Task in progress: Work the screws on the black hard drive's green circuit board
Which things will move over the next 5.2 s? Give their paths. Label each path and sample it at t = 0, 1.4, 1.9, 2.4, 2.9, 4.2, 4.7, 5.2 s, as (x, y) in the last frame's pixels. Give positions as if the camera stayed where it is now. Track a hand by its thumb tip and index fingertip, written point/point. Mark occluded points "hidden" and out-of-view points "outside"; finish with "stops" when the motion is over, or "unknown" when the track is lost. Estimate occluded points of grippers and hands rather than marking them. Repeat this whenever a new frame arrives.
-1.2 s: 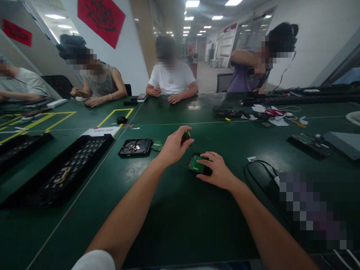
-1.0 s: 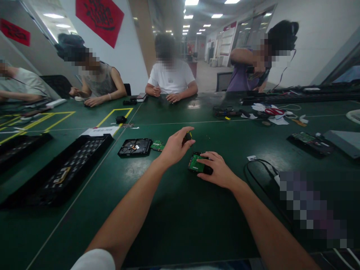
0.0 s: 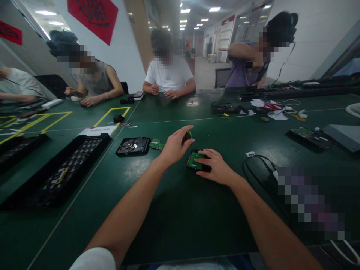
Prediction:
black and yellow screwdriver: (187, 137) (189, 137) (190, 137) (190, 137) (192, 137) (194, 135) (194, 136) (192, 137)
left hand: (192, 140)/(193, 127) (193, 140)/(193, 125) (194, 140)/(195, 126) (194, 140)/(195, 125) (194, 140)/(197, 124) (203, 132)/(201, 128) (197, 127)/(202, 129) (198, 129)/(193, 131)

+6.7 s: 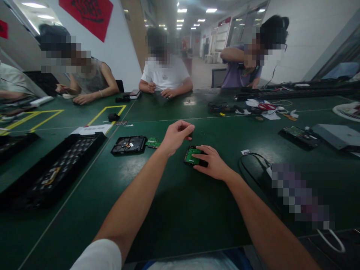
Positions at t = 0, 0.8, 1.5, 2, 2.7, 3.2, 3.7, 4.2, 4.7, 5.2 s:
right hand: (195, 167)/(192, 156) (196, 168)/(193, 156) (196, 168)/(193, 156) (195, 166)/(193, 156) (196, 162)/(193, 156) stops

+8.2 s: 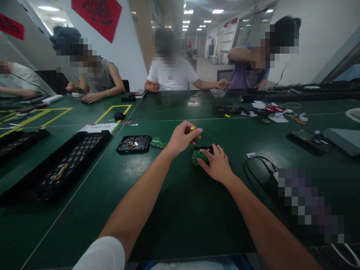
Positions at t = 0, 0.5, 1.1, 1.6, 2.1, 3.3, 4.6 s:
left hand: (202, 129)/(195, 129) (199, 127)/(202, 132) (201, 128)/(203, 132) (201, 129)/(198, 133) (203, 130)/(203, 133) (202, 128)/(201, 131) (204, 129)/(204, 132)

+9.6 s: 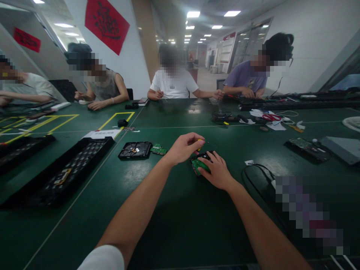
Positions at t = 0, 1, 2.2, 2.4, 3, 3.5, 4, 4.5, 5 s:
left hand: (204, 142)/(205, 141) (201, 144)/(208, 142) (194, 144)/(200, 139) (199, 147)/(196, 142) (196, 144)/(203, 137) (198, 145)/(201, 138) (199, 146)/(201, 141) (199, 146)/(204, 142) (193, 142)/(203, 143)

